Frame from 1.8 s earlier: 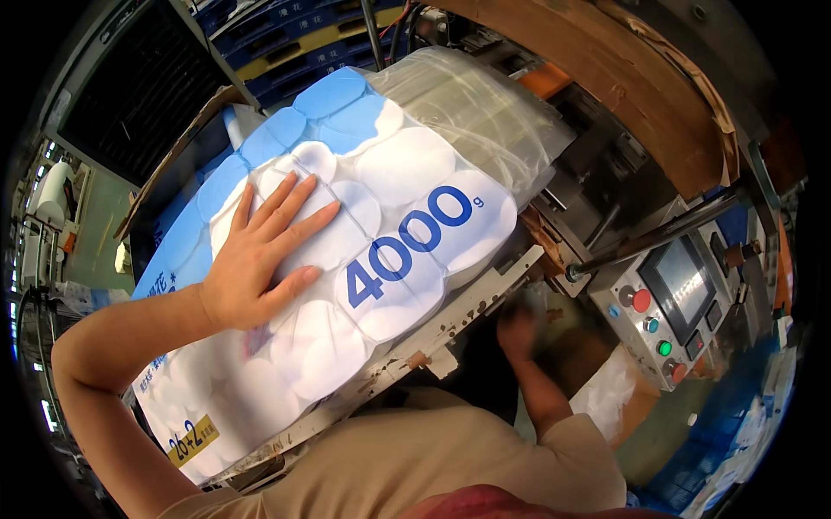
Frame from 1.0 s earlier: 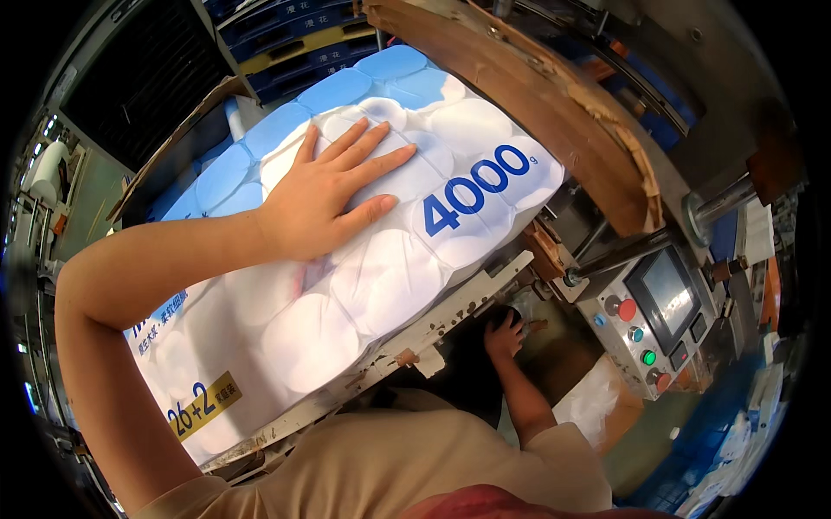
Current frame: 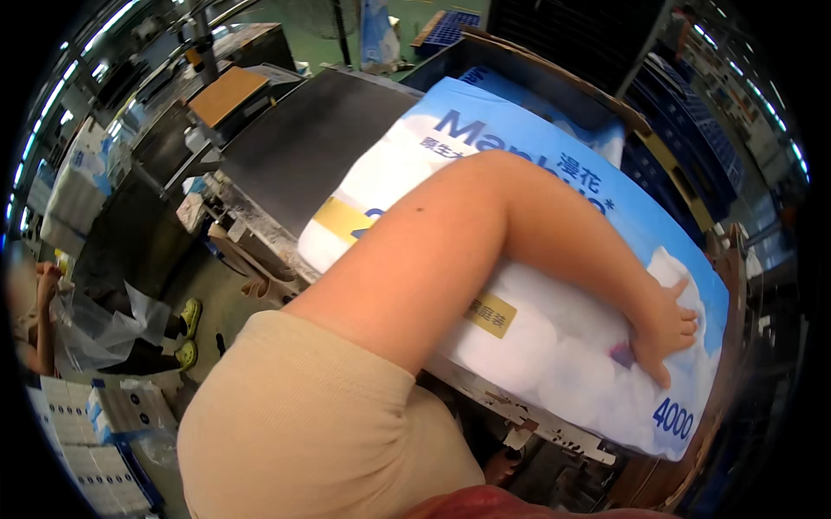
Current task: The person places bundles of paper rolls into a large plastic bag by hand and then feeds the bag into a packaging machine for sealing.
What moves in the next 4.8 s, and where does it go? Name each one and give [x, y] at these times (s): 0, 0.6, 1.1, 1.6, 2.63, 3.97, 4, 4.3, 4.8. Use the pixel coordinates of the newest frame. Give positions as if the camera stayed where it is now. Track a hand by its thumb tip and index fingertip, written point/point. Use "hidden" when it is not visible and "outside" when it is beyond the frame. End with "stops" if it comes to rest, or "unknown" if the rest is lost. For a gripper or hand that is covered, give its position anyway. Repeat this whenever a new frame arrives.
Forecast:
filled blue and white pack of paper rolls: [532, 266] [597, 313] [597, 313] [597, 313] [597, 313] hidden hidden hidden hidden
empty blue and white printed plastic bag: [539, 104] hidden hidden [625, 91] [611, 318] [488, 319] [490, 319] [520, 390] [521, 361]
left hand: [660, 385]/[690, 339] [685, 204]/[698, 186] [628, 156]/[621, 162] [621, 91]/[600, 89] [546, 509]/[543, 491] [469, 113]/[459, 116] [493, 134]/[483, 135] [535, 406]/[581, 389] [560, 281]/[575, 256]
right hand: [504, 445]/[522, 461] [500, 449]/[511, 456] [499, 447]/[510, 450] [490, 451]/[498, 454] outside/[574, 496] [551, 518]/[555, 507] [552, 518]/[555, 508] outside/[556, 512] [566, 511]/[569, 501]

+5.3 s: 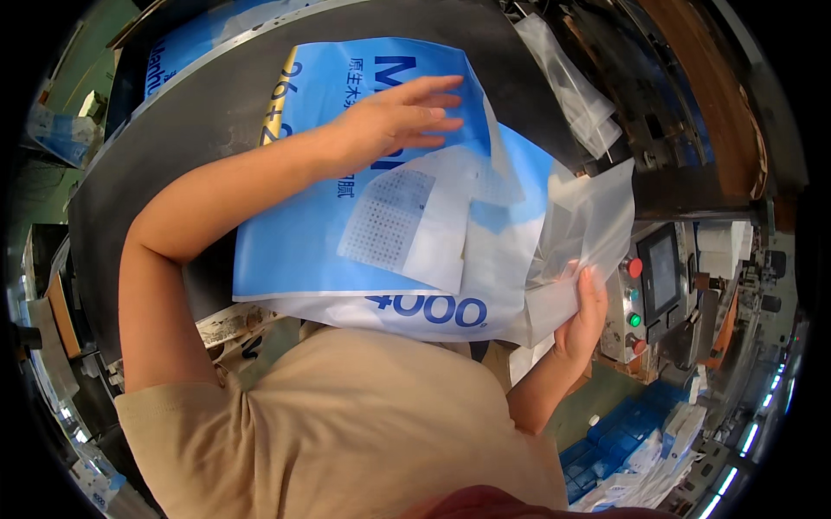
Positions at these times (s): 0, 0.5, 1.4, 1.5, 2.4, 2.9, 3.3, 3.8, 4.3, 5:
empty blue and white printed plastic bag: [409, 208] [421, 210] [425, 216] [425, 216] [403, 201] [340, 128] [368, 125] [358, 126] [378, 104] [390, 116]
clear plastic offcut strip: [571, 88] [571, 88] [571, 88] [571, 88] [571, 88] [589, 87] [621, 152] [534, 385] [540, 398] hidden
left hand: [443, 120]/[465, 92] [467, 196]/[498, 149] [465, 200]/[493, 200] [467, 202]/[499, 199] [428, 164]/[469, 137] [260, 104]/[280, 78] [459, 77]/[483, 64] [465, 68]/[484, 60] [456, 57]/[469, 52] [455, 69]/[469, 68]
right hand: [587, 272]/[579, 260] [581, 270]/[572, 257] [575, 277]/[563, 267] [574, 279]/[561, 268] [553, 234]/[556, 224] [549, 103]/[562, 92] [593, 197]/[594, 183] [532, 382]/[534, 381] [561, 325]/[567, 325] [503, 119]/[509, 124]

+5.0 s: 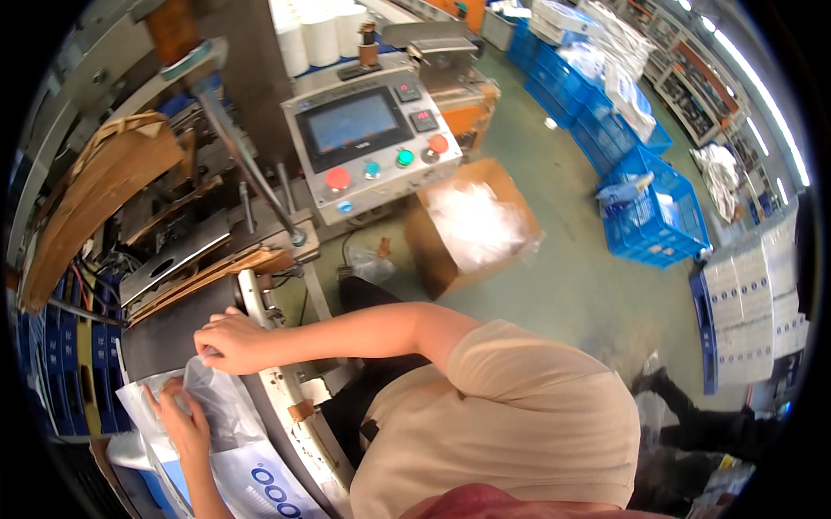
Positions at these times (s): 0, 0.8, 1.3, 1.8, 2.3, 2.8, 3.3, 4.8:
empty blue and white printed plastic bag: [227, 454] [220, 395] [223, 418] [227, 442] [232, 456] [229, 454] [232, 464] [205, 400]
left hand: [183, 396]/[179, 388] [170, 372]/[165, 363] [176, 372]/[182, 369] [179, 372]/[181, 365] [179, 375]/[184, 368] [180, 375]/[185, 369] [181, 376]/[186, 368] [97, 295]/[103, 315]
right hand: [210, 364]/[213, 356] [210, 377]/[216, 365] [193, 373]/[211, 354] [210, 366]/[227, 355] [212, 363]/[229, 355] [212, 363]/[232, 355] [213, 363]/[236, 353] [192, 214]/[210, 237]

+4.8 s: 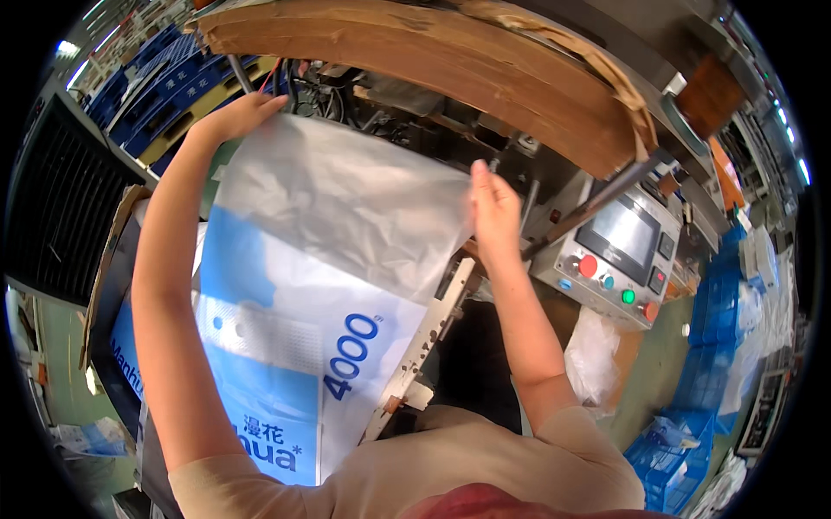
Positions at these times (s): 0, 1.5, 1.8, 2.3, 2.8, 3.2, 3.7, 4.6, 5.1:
empty blue and white printed plastic bag: [305, 298] [402, 250] [394, 246] [396, 240] [363, 241] [347, 267] hidden hidden hidden
left hand: [286, 99]/[270, 118] [343, 42]/[325, 51] [356, 46]/[350, 68] [337, 46]/[332, 59] [359, 72]/[356, 51] [397, 164]/[383, 121] unknown
right hand: [481, 165]/[472, 199] [527, 110]/[519, 94] [529, 111]/[519, 96] [534, 116]/[526, 99] [360, 245]/[365, 195] [286, 437]/[263, 399] [452, 360]/[439, 350] [474, 346]/[509, 339] [474, 346]/[510, 340]

